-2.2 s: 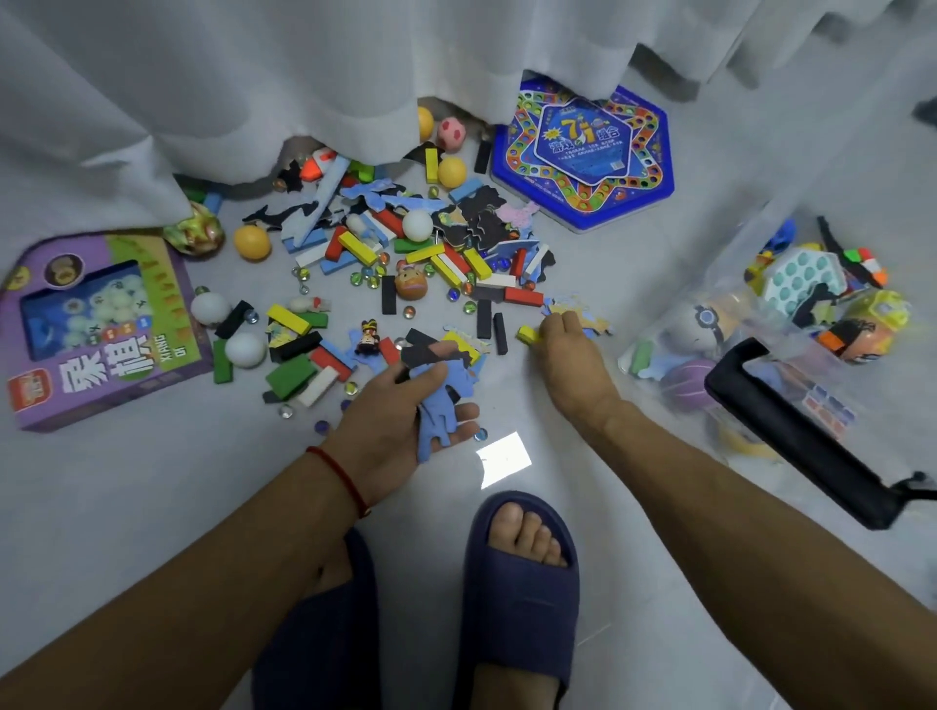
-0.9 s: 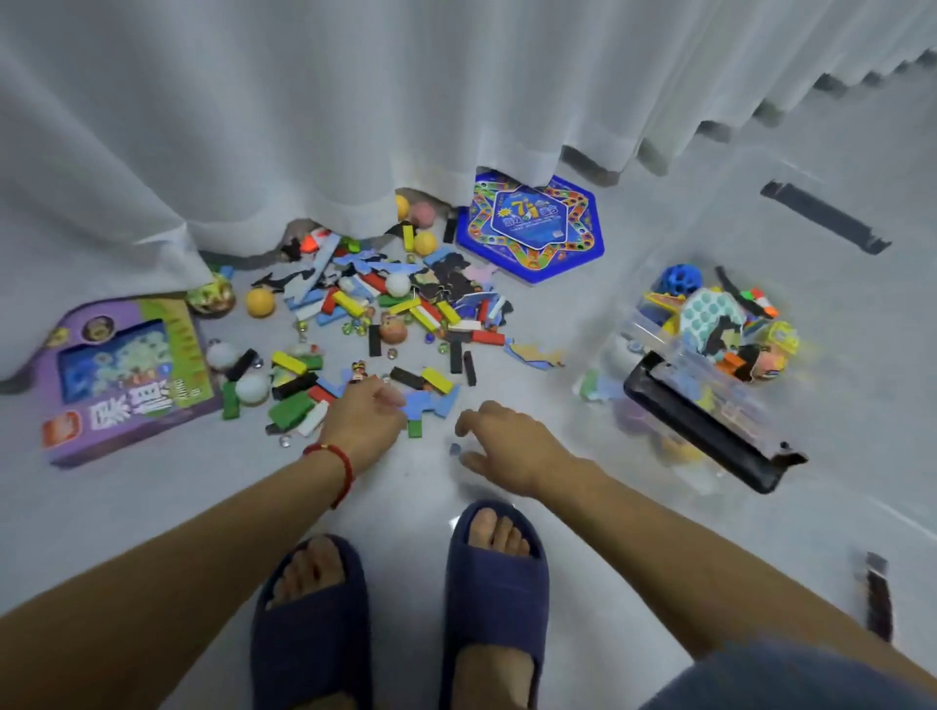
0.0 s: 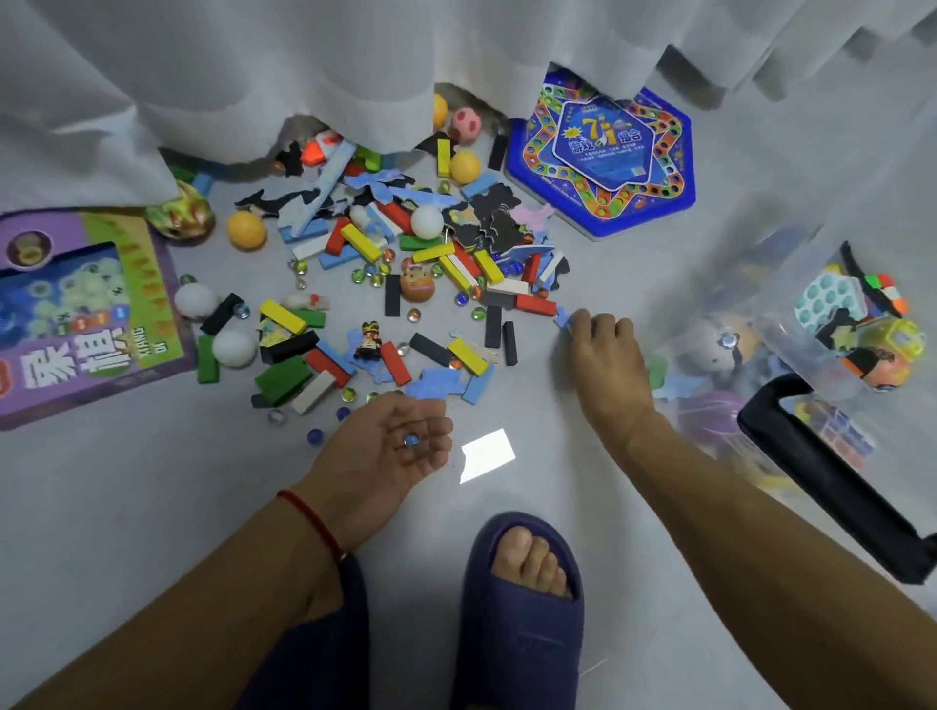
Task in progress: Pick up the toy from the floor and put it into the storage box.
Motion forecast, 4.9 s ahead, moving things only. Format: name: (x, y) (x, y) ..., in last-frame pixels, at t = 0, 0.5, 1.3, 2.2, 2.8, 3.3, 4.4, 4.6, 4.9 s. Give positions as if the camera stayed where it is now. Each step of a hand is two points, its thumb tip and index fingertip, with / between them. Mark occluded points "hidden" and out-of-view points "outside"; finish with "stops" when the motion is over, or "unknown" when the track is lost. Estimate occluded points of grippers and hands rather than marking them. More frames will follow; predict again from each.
blue and orange cutout with black back: (565, 319) (574, 347) (368, 432) (362, 426) outside hidden hidden hidden hidden
blue cutout with blocks: (435, 384) (435, 384) (431, 377) (457, 331) outside hidden hidden hidden hidden
orange ping-pong ball: (246, 230) (246, 230) (246, 230) (246, 230) (246, 230) (246, 230) (232, 230) (220, 242) (274, 241)
round orange-brown toy: (416, 283) (416, 283) (416, 283) (416, 283) (416, 283) hidden (413, 281) (429, 277) (458, 270)
left hand: (417, 406)/(446, 413) (418, 413)/(442, 416) (327, 394)/(381, 401) (319, 379)/(379, 388) outside (599, 285)/(595, 291) (245, 245)/(225, 217) (243, 246)/(210, 233) (225, 244)/(210, 243)
right hand: (583, 368)/(586, 320) (585, 369)/(592, 349) (414, 393)/(433, 329) (450, 342)/(450, 316) outside outside/(899, 287) (411, 231)/(415, 233) (405, 287)/(411, 263) (412, 276)/(408, 248)

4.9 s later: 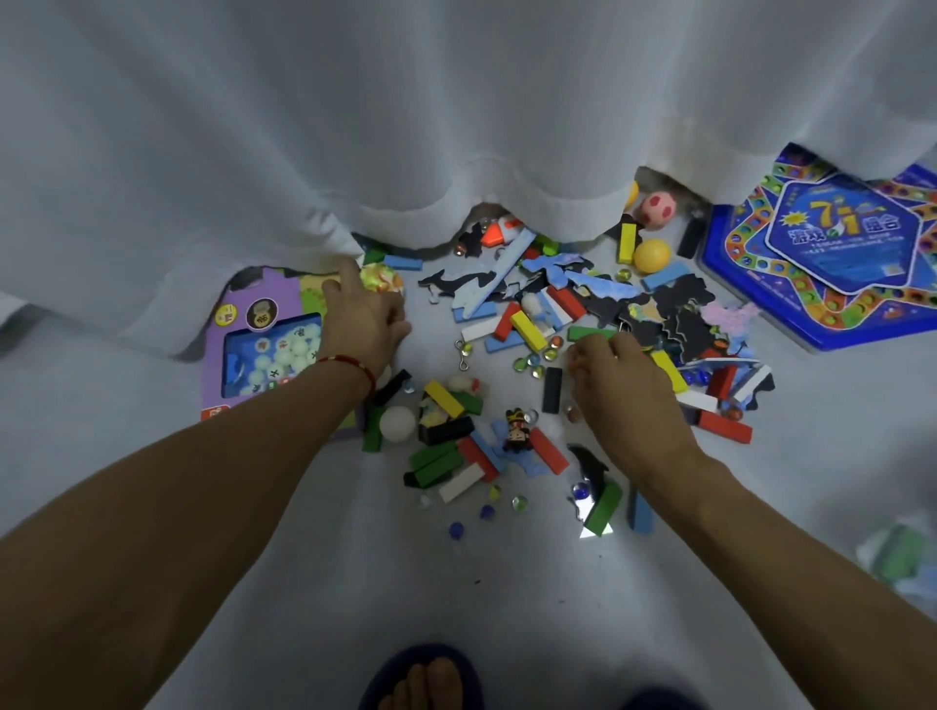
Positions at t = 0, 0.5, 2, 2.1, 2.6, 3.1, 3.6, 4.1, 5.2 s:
orange ping-pong ball: (449, 334) (653, 406) hidden hidden hidden hidden hidden hidden hidden
shiny gold patterned ball: (379, 280) (611, 293) hidden hidden hidden hidden outside stops
white ping-pong ball: hidden (781, 466) hidden hidden hidden hidden outside outside hidden
round orange-brown toy: (643, 395) (771, 424) hidden hidden hidden hidden outside hidden hidden
pink spotted ball: (657, 208) (657, 208) (657, 208) (659, 208) (666, 207) (673, 206) outside hidden hidden
yellow-orange ping-pong ball: (653, 256) (653, 256) (653, 256) (653, 256) (778, 271) outside outside hidden hidden
orange ping-pong ball: (632, 195) (632, 195) hidden hidden hidden (634, 215) outside hidden hidden
left hand: (403, 321)/(390, 319) (706, 336)/(687, 339) (626, 236)/(657, 202) (620, 216)/(645, 185) (643, 186)/(642, 187) (652, 223)/(633, 207) outside unknown
right hand: (578, 378)/(578, 347) (853, 423)/(782, 428) (676, 272)/(669, 197) (647, 262)/(651, 188) (648, 227)/(659, 187) (666, 213)/(683, 184) outside outside (554, 505)/(585, 450)

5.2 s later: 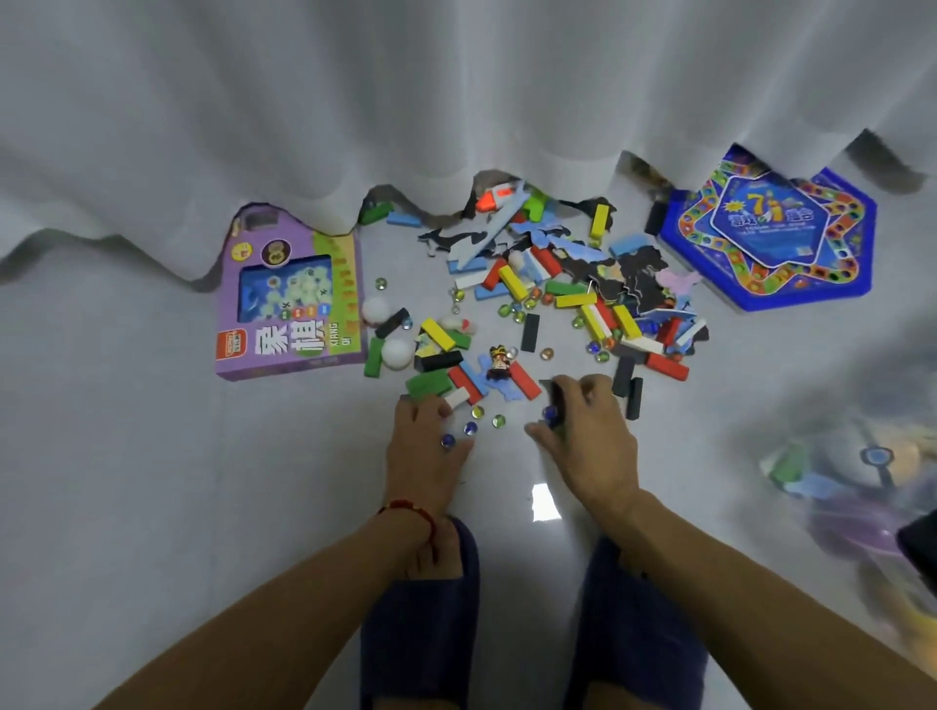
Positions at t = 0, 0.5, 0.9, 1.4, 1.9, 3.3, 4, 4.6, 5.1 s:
white ping-pong ball: (398, 350) (398, 350) (398, 350) (398, 350) (398, 350) (780, 356) outside hidden hidden
black and blue dolphin cutout: (552, 398) (564, 387) (574, 377) (586, 366) (470, 467) (648, 387) hidden hidden hidden
bunch of blue marbles: (458, 435) (470, 425) (479, 417) (497, 417) hidden (635, 357) hidden hidden hidden
bunch of black and pink animal cutouts: (641, 278) (641, 278) (641, 278) (641, 278) (641, 278) (641, 278) (641, 278) (641, 278) (651, 260)
left hand: (469, 438)/(451, 411) (491, 427)/(493, 409) (488, 416)/(490, 406) (499, 399)/(514, 397) (482, 441)/(507, 443) (651, 327)/(685, 349) outside (518, 336)/(517, 313) (514, 286)/(513, 256)
right hand: (528, 421)/(556, 378) (540, 430)/(550, 388) (552, 427)/(550, 390) (591, 364)/(591, 349) (475, 455)/(463, 443) (827, 356)/(794, 335) outside (669, 330)/(674, 299) (591, 273)/(622, 241)

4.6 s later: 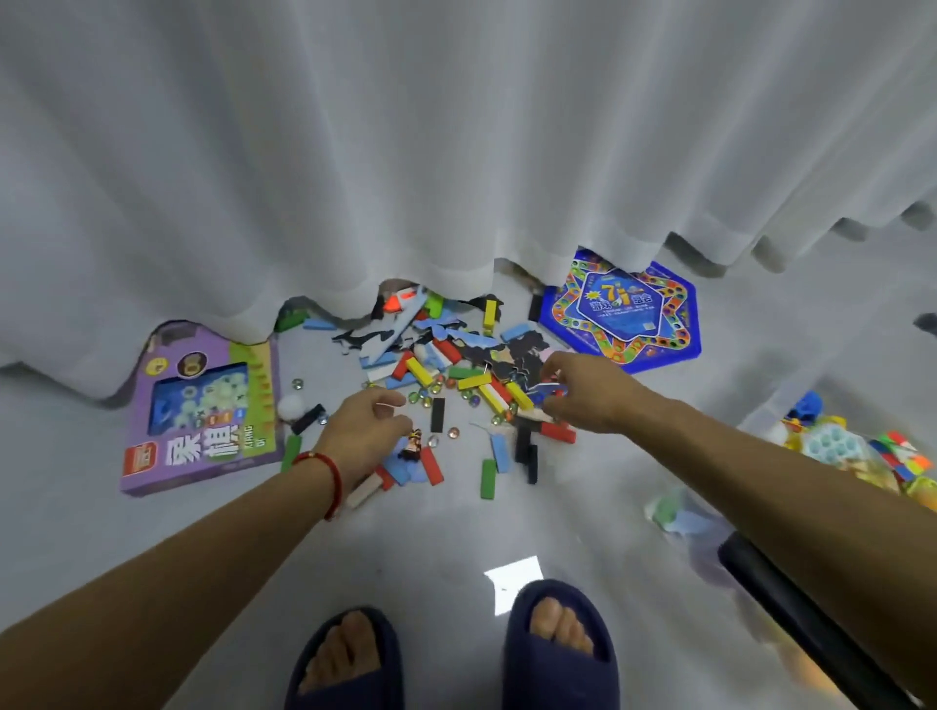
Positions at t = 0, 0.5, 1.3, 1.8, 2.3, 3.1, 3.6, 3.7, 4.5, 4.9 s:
bunch of black and pink animal cutouts: (523, 356) (532, 342) (538, 335) (616, 342) hidden hidden hidden hidden hidden hidden
bunch of blue and black sea animal cutouts: (460, 334) (460, 334) (460, 334) (460, 334) (460, 334) (460, 334) (444, 322) stops
left hand: (411, 420)/(411, 400) (416, 375)/(414, 350) (435, 391)/(431, 367) (577, 334)/(596, 361) (731, 377)/(718, 391) (390, 457)/(382, 441) (400, 361)/(381, 322) (403, 356)/(386, 321) (396, 347)/(383, 323) (396, 347)/(378, 321)
right hand: (535, 402)/(540, 376) (484, 357)/(508, 329) (547, 339)/(547, 323) (597, 347)/(595, 322) outside (491, 444)/(510, 387) (426, 383)/(430, 316) (422, 375)/(424, 315) (430, 354)/(420, 323) (457, 338)/(430, 311)

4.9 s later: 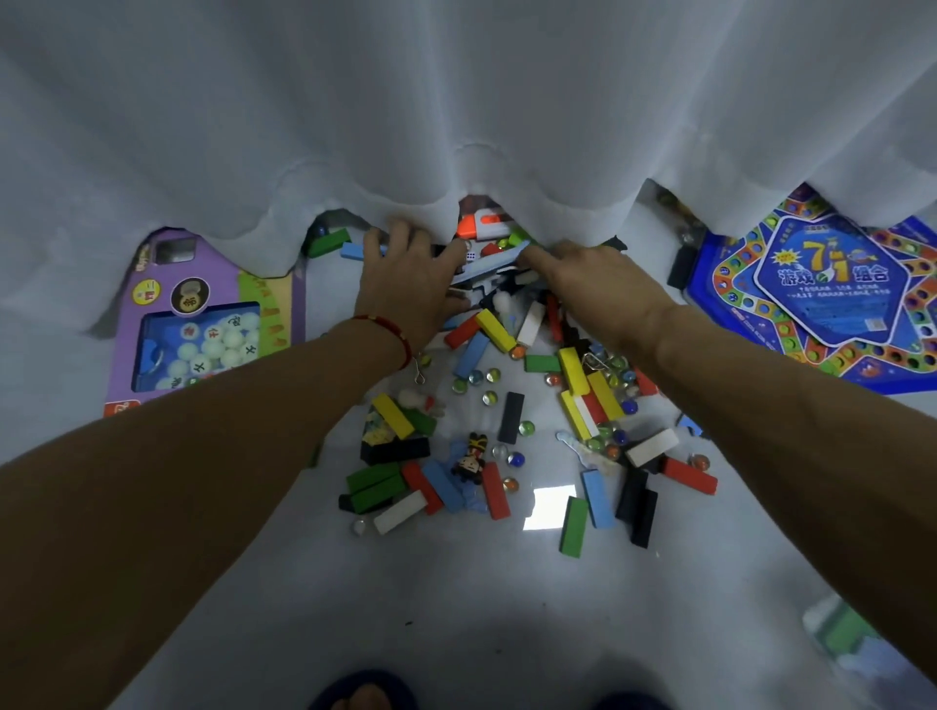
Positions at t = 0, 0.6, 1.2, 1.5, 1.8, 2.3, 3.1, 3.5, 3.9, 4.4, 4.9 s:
white ping-pong ball: (313, 379) (313, 379) (313, 379) (313, 379) (313, 379) (313, 379) (313, 379) (313, 379) (313, 379) (313, 375) (543, 361)
black block: (335, 396) (335, 396) (335, 396) (335, 396) (335, 396) (335, 396) (335, 396) (335, 396) (335, 396) (324, 393) (553, 412)
long light blue cutout: (490, 262) (511, 204) hidden hidden hidden hidden hidden hidden hidden hidden hidden
bunch of blue and black sea animal cutouts: (530, 275) (638, 228) hidden hidden hidden hidden hidden hidden hidden hidden hidden
bunch of yellow, red and white blocks: (587, 401) (587, 401) (587, 401) (587, 401) (587, 401) (587, 401) (577, 365) (572, 359) (319, 490) (252, 471) (400, 453)
left hand: (465, 304)/(444, 260) (468, 259)/(463, 252) unknown
right hand: (557, 303)/(523, 256) (629, 237)/(634, 207) unknown

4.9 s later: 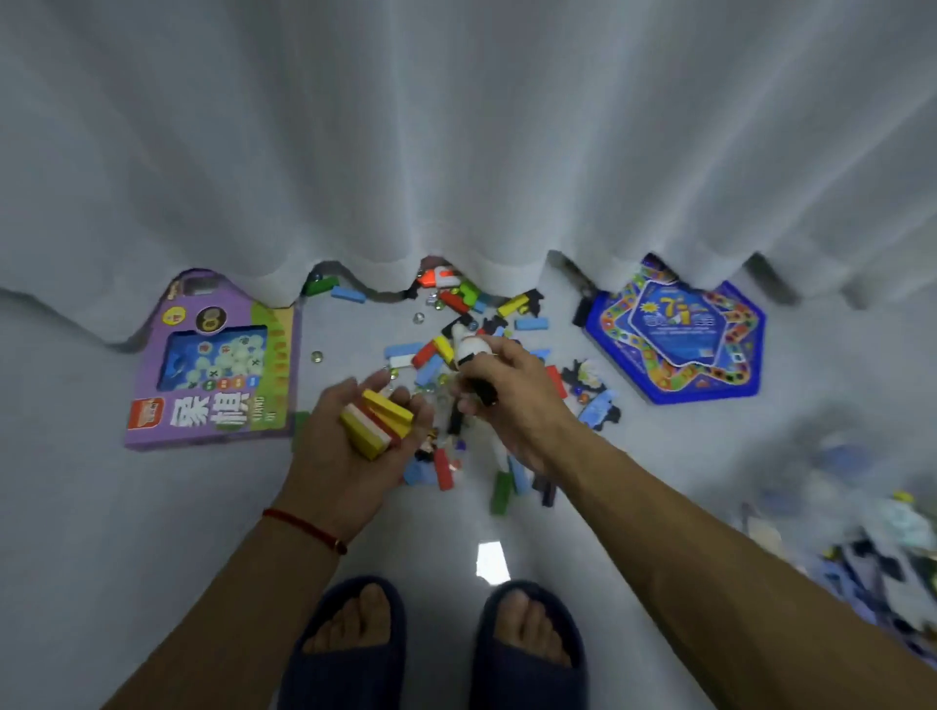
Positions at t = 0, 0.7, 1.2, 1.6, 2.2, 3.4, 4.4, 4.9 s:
bunch of yellow, red and white blocks: (376, 422) outside hidden hidden hidden hidden hidden hidden
green block: hidden hidden hidden (373, 458) (413, 421) (400, 430) (393, 443) (370, 462)
white block: hidden hidden hidden (387, 477) (423, 435) (414, 434) (418, 417) (392, 466)
bunch of green, blue and black blocks: (520, 477) (520, 477) (520, 477) (521, 474) (494, 453) (487, 452) stops
left hand: (372, 373)/(399, 377) outside (401, 493)/(392, 477) (398, 493)/(359, 439) (421, 459)/(400, 412) (212, 569)/(213, 565) (389, 462)/(383, 450) (375, 441)/(407, 440)
right hand: (462, 366)/(457, 353) outside (557, 524)/(566, 485) (494, 501)/(569, 433) (457, 466)/(507, 405) (370, 539)/(368, 502) (416, 448)/(413, 426) (376, 482)/(379, 450)

